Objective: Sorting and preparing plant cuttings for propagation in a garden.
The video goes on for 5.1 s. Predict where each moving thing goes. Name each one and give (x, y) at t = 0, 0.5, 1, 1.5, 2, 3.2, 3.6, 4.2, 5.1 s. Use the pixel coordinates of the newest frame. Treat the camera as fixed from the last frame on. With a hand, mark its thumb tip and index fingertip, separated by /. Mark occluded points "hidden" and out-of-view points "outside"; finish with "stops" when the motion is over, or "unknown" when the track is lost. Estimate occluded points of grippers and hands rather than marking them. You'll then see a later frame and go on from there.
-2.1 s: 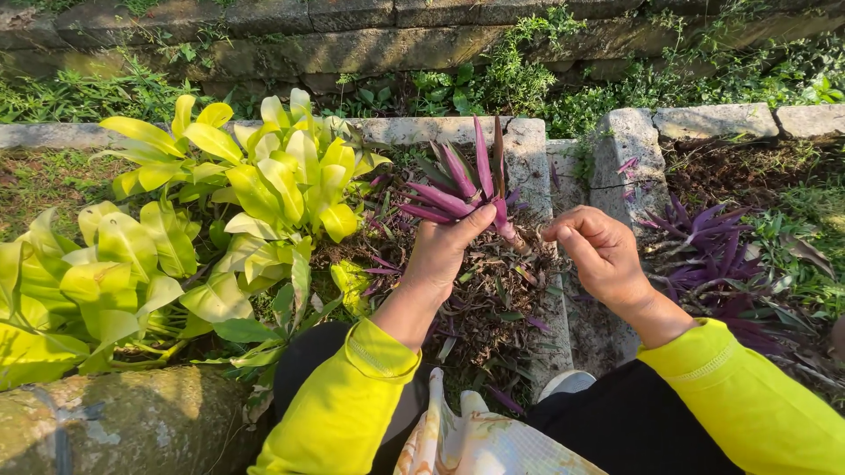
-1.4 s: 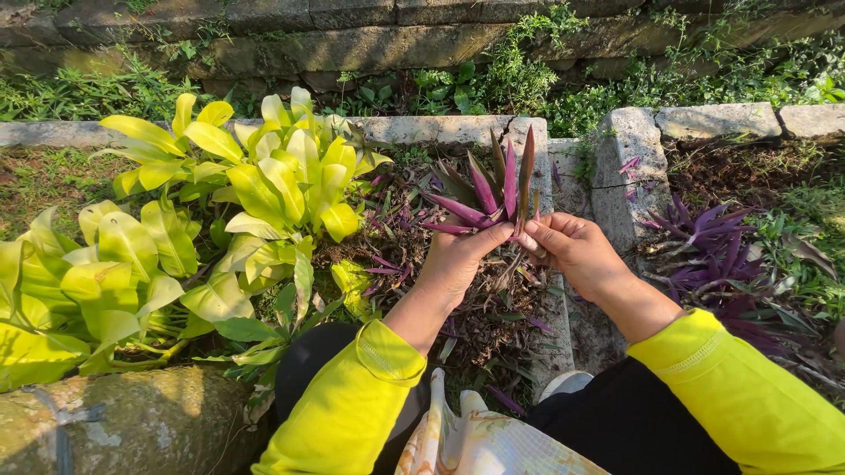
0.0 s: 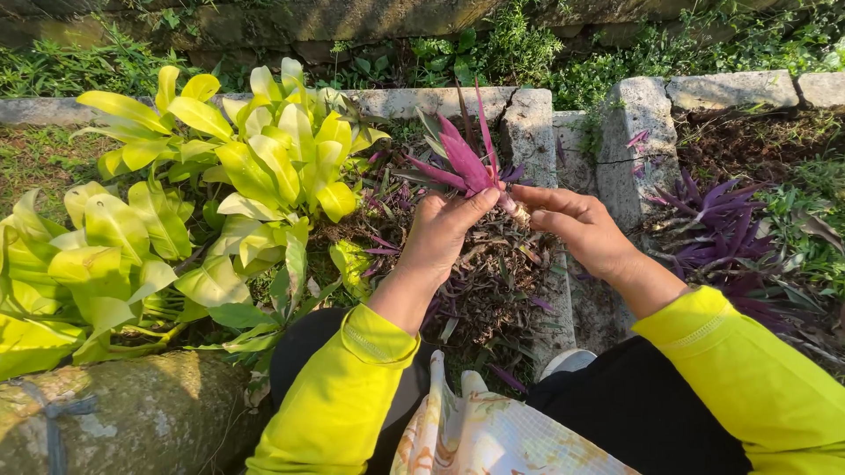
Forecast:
large purple plant cutting: (475, 174) (481, 174) (505, 189) (524, 210) (490, 188) hidden hidden hidden hidden
left hand: (491, 195)/(496, 184) (497, 198)/(502, 191) (523, 217)/(499, 201) (523, 242)/(509, 214) (502, 215)/(500, 209) (371, 141)/(374, 126) (351, 153)/(358, 154) (314, 155)/(330, 158) (407, 200)/(396, 175)
right hand: (533, 225)/(519, 196) (552, 209)/(547, 196) (528, 237)/(539, 222) (528, 235)/(529, 220) (560, 230)/(554, 213) outside (671, 234)/(682, 206) (439, 295)/(439, 291) (498, 189)/(495, 191)

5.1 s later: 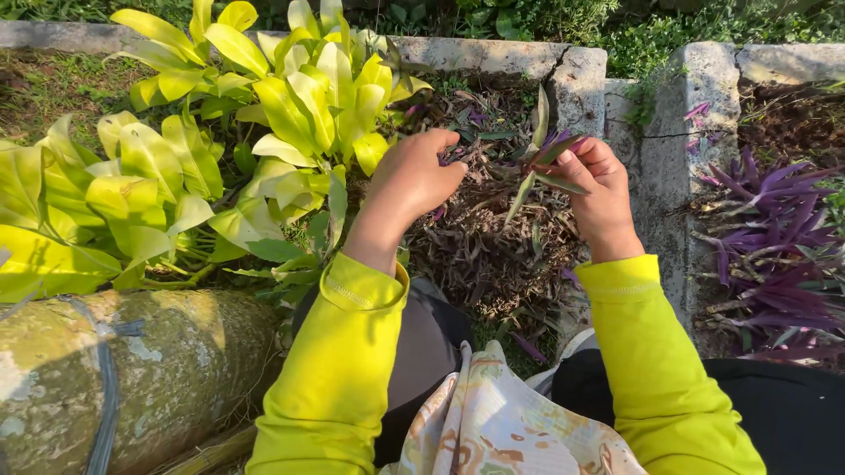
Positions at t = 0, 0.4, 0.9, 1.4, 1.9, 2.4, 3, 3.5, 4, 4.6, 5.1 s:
small purple and green plant cutting: (544, 156) (548, 156) (533, 131) (522, 131) (529, 135) (523, 155) (485, 139) (496, 143) (491, 141) (505, 150) (522, 160)
left hand: (466, 159)/(454, 132) (537, 190)/(534, 181) (521, 153)/(523, 170) (517, 142)/(512, 154) (524, 158)/(517, 165) (542, 171)/(535, 180) (499, 141)/(492, 154) (513, 153)/(507, 167) (512, 152)/(511, 154) (518, 166)/(518, 169) (527, 177)/(525, 183)
right hand: (563, 154)/(559, 156) (592, 148)/(589, 138) (540, 179)/(544, 167) (538, 185)/(540, 172) (514, 207)/(536, 175) (536, 189)/(534, 192) (565, 180)/(557, 182) (511, 200)/(514, 180) (528, 201)/(516, 193) (530, 196)/(527, 185) (541, 186)/(531, 180)

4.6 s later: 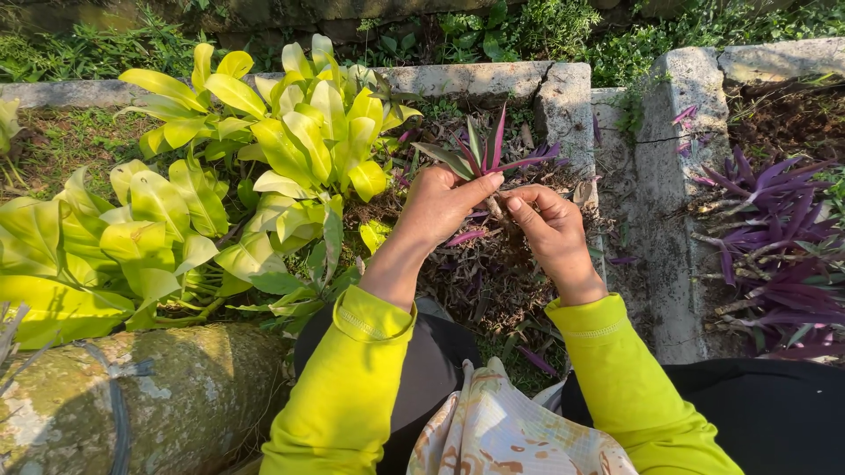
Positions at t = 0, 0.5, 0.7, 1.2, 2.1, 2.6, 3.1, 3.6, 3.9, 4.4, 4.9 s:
small purple and green plant cutting: (483, 165) (501, 173) (472, 154) (462, 147) (467, 144) (481, 137) (488, 157) (534, 213) (550, 231) (461, 126) (473, 132)
left hand: (495, 179)/(496, 183) (506, 190)/(505, 195) (483, 171)/(487, 171) (471, 160)/(476, 168) (481, 172)/(490, 161) (495, 180)/(496, 174) (503, 187)/(501, 174) (521, 208)/(527, 187) (528, 212)/(532, 191) (486, 163)/(483, 173) (489, 166)/(487, 177)
right hand: (511, 207)/(508, 197) (523, 196)/(513, 192) (524, 200)/(532, 185) (530, 195)/(524, 189) (513, 215)/(502, 199) (508, 216)/(504, 199) (505, 216)/(507, 213) (515, 208)/(511, 213) (523, 204)/(517, 211) (515, 218)/(514, 204) (537, 196)/(527, 191)

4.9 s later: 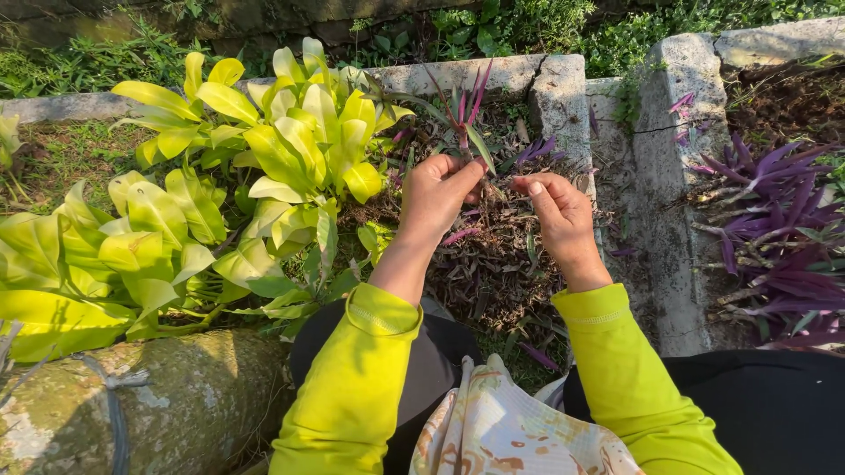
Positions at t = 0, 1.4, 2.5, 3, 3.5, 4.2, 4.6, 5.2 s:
small purple and green plant cutting: (463, 129) (539, 158) outside hidden hidden hidden hidden hidden
left hand: (480, 163)/(479, 173) (507, 198)/(487, 195) (488, 202)/(486, 180) (470, 180)/(467, 156) (416, 113)/(423, 105) (353, 101)/(364, 96) (344, 111)/(356, 110) (350, 98)/(365, 95)
right hand: (530, 190)/(520, 186) (568, 173)/(548, 176) outside outside (787, 183)/(786, 169) (531, 175)/(550, 162) (418, 176)/(416, 160) (421, 182)/(425, 165)

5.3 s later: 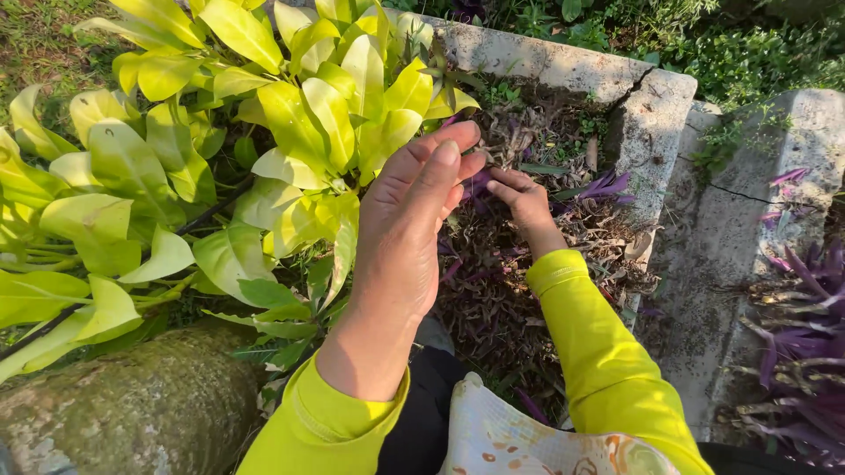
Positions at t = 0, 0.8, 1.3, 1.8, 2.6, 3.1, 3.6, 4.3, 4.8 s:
purple and green rosette cutting: (477, 186) (643, 276) (584, 247) (754, 242) (614, 246) (641, 267) (651, 284) (651, 269) (628, 251)
left hand: (448, 152)/(464, 133) (669, 320)/(651, 273) (590, 203)/(548, 214) (613, 315)/(595, 263) (622, 273)/(615, 259) (652, 316)/(658, 299) (660, 334)/(658, 312) (652, 301)/(651, 305) (627, 291)/(625, 286)
right hand: (486, 191)/(489, 171) (668, 288)/(653, 274) (692, 316)/(676, 307) (716, 308)/(743, 294) (646, 315)/(665, 281) (648, 303)/(636, 288) (677, 321)/(685, 314) (668, 296)/(683, 269) (625, 312)/(622, 322)

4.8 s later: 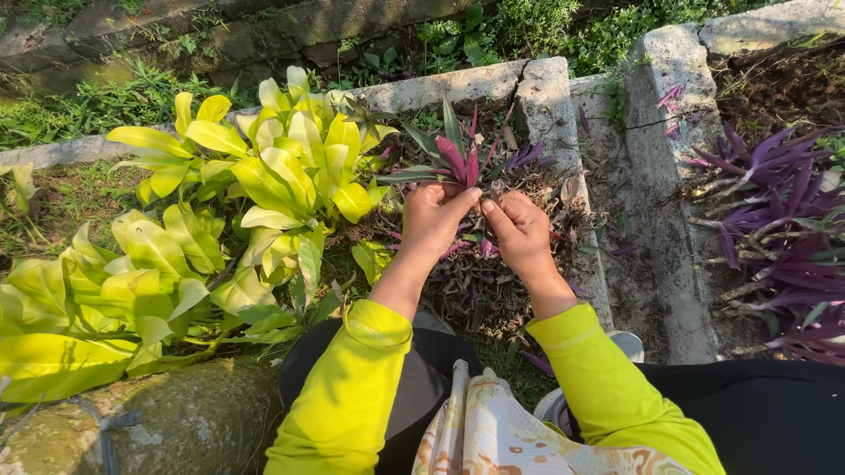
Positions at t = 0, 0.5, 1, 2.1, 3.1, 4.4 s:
purple and green rosette cutting: (459, 166) (433, 150) (442, 154) (431, 161) (439, 165) (465, 150)
left hand: (472, 192)/(472, 191) (445, 176)/(447, 173) (456, 183)/(455, 176) (452, 175)/(448, 177) (475, 179)/(476, 179) (482, 191)/(482, 181)
right hand: (483, 209)/(491, 220) (514, 205)/(515, 198) (507, 194)/(496, 191) (475, 220)/(476, 202) (486, 208)/(483, 207) (489, 195)/(487, 193)

